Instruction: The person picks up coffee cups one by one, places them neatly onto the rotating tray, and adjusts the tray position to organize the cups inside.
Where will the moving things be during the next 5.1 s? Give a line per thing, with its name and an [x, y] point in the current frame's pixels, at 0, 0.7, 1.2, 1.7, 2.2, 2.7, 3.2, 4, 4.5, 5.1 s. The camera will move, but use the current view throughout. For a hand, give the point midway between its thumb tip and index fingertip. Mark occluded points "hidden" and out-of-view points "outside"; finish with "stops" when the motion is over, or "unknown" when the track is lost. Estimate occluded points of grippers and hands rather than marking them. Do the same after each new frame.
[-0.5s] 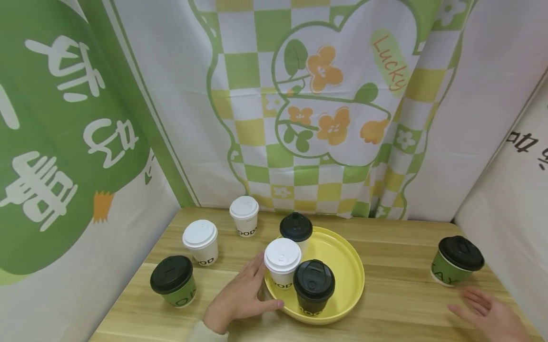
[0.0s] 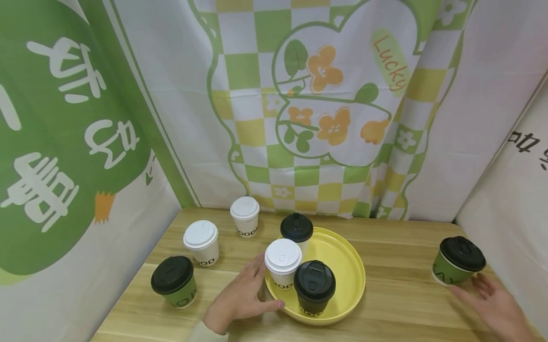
green cup with black lid: [457, 261] [457, 261] [457, 261] [459, 262] [450, 258] [426, 254] [399, 250] [347, 255] [331, 260] [325, 259]
white cup with black lid: [297, 234] [297, 234] [297, 234] [297, 234] [297, 233] [299, 232] [305, 232] [311, 232] stops
white cup with white lid: [283, 263] [283, 263] [283, 263] [283, 263] [282, 262] [282, 260] [282, 254] [284, 247] stops
black cup with black lid: [314, 288] [314, 288] [314, 288] [314, 288] [312, 288] [309, 287] [304, 284] [298, 282] stops
right hand: [454, 272] [441, 256] [440, 259] [444, 257] [435, 256] [412, 255] [383, 251] [334, 257] [319, 263] [312, 261]

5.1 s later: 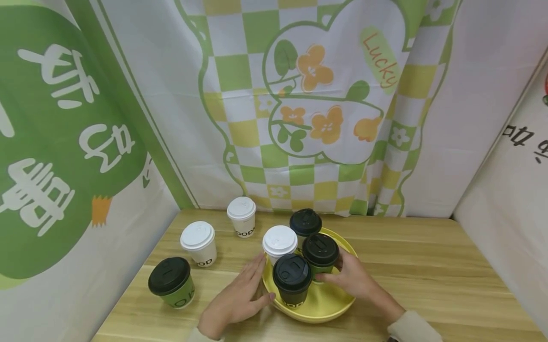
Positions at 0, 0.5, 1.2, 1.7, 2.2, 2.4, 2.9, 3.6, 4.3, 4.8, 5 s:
white cup with black lid: [305, 229] [305, 229] [305, 229] [305, 229] [305, 229] [305, 229] [306, 227] [310, 226] [316, 226] stops
white cup with white lid: [280, 246] [280, 246] [280, 246] [280, 246] [280, 246] [280, 246] [280, 243] [282, 241] [285, 236] stops
black cup with black lid: [293, 280] [293, 280] [293, 280] [293, 280] [293, 280] [293, 280] [286, 279] [283, 277] [281, 272] stops
right hand: [307, 260] [304, 259] [306, 258] [334, 250] [339, 265] [338, 266] [338, 268] [337, 272] [335, 278] [336, 261] [338, 257]

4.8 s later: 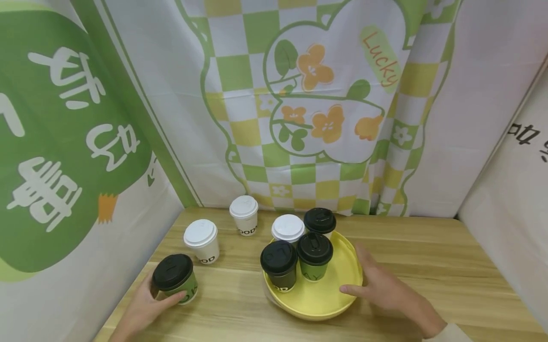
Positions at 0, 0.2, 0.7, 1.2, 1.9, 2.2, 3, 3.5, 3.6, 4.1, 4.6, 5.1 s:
green cup with black lid: [176, 279] [176, 280] [177, 280] [177, 279] [179, 279] [182, 277] [216, 264] [235, 262] [237, 261] [248, 254] [259, 252] [265, 253]
white cup with black lid: [319, 225] [319, 225] [320, 226] [326, 230] [336, 236] [338, 238] [337, 239] [340, 242] [341, 243] [343, 248] stops
white cup with white lid: [288, 233] [288, 233] [289, 233] [293, 229] [304, 225] [305, 225] [305, 224] [310, 225] [311, 225] [315, 225] stops
black cup with black lid: [280, 266] [280, 266] [280, 266] [279, 259] [279, 249] [280, 248] [280, 247] [282, 243] [282, 242] [285, 239] stops
left hand: [174, 273] [177, 272] [178, 272] [178, 273] [180, 273] [184, 270] [218, 260] [236, 257] [238, 257] [248, 250] [259, 247] [264, 248]
right hand: [336, 260] [339, 256] [337, 261] [337, 268] [340, 280] [342, 265] [339, 252] [338, 257] [338, 258] [340, 262] [341, 265] [337, 267]

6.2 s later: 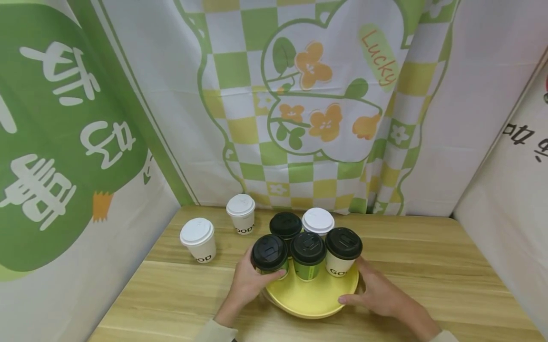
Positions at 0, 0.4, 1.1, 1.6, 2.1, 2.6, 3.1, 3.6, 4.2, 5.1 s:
green cup with black lid: [270, 258] [272, 256] [273, 248] [277, 240] [280, 235] [283, 232] [283, 232] [284, 231] [286, 230] [288, 228]
white cup with white lid: [199, 240] [199, 240] [199, 240] [199, 240] [199, 241] [198, 240] [198, 241] [203, 241] [214, 242] [241, 241]
white cup with black lid: [342, 252] [343, 254] [343, 261] [340, 270] [336, 276] [334, 278] [334, 278] [331, 279] [330, 281] [326, 282]
white cup with white lid: [318, 225] [321, 226] [327, 229] [333, 235] [338, 241] [339, 243] [340, 243] [341, 246] [341, 248] [341, 250]
black cup with black lid: [285, 231] [288, 229] [294, 225] [302, 222] [310, 222] [313, 222] [314, 222] [315, 223] [318, 223] [320, 225]
left hand: [270, 253] [269, 252] [236, 259] [194, 260] [191, 244] [195, 238] [195, 236] [198, 236] [211, 237] [237, 236]
right hand: [333, 267] [331, 268] [334, 277] [353, 272] [348, 252] [346, 255] [344, 258] [342, 260] [341, 262] [338, 263]

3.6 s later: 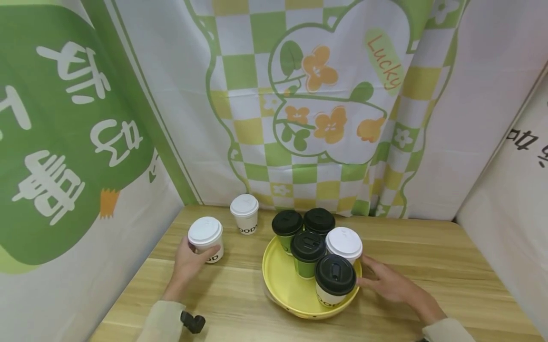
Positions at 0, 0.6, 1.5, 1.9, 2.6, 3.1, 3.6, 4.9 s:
green cup with black lid: [288, 232] [289, 230] [291, 228] [292, 227] [295, 224] [296, 224] [296, 224] [303, 221]
white cup with white lid: [207, 239] [219, 241] [246, 240] [260, 240] [271, 243] [275, 246] [276, 247] [278, 241]
white cup with black lid: [334, 280] [332, 281] [329, 283] [327, 284] [324, 284] [323, 284] [323, 285] [315, 285]
white cup with white lid: [343, 247] [343, 249] [344, 251] [345, 253] [345, 256] [345, 257] [345, 258] [343, 264]
black cup with black lid: [319, 224] [321, 224] [324, 226] [325, 226] [328, 227] [329, 227] [328, 228] [333, 230]
left hand: [202, 235] [215, 236] [241, 235] [255, 235] [267, 238] [268, 238] [270, 240] [230, 233]
right hand: [345, 261] [343, 263] [341, 264] [341, 264] [341, 267] [341, 267] [341, 268] [357, 256]

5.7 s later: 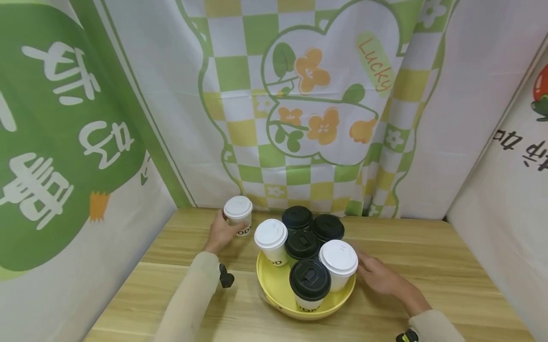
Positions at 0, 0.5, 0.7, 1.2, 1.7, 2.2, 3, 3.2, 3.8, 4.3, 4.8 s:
green cup with black lid: [297, 221] [297, 221] [298, 221] [301, 220] [306, 220] [312, 221] [317, 222] stops
white cup with white lid: [272, 242] [272, 242] [273, 242] [274, 239] [278, 236] [282, 231] [285, 228] stops
white cup with white lid: [239, 216] [241, 215] [239, 216] [233, 223] [231, 229] [233, 236] [250, 240] [254, 240] [262, 241] [264, 244] [266, 247]
white cup with black lid: [310, 285] [310, 285] [309, 285] [305, 284] [299, 283] [291, 281] [287, 279] stops
white cup with white lid: [337, 264] [338, 264] [338, 264] [337, 268] [334, 272] [330, 277] [326, 279] stops
black cup with black lid: [327, 230] [328, 230] [329, 230] [331, 232] [333, 236] [338, 243] [340, 246] stops
left hand: [231, 214] [235, 211] [234, 213] [228, 218] [226, 223] [228, 230] [245, 234] [248, 233] [256, 236] [257, 239] [259, 243]
right hand: [340, 251] [342, 252] [342, 252] [341, 255] [339, 259] [340, 269] [341, 260] [339, 262] stops

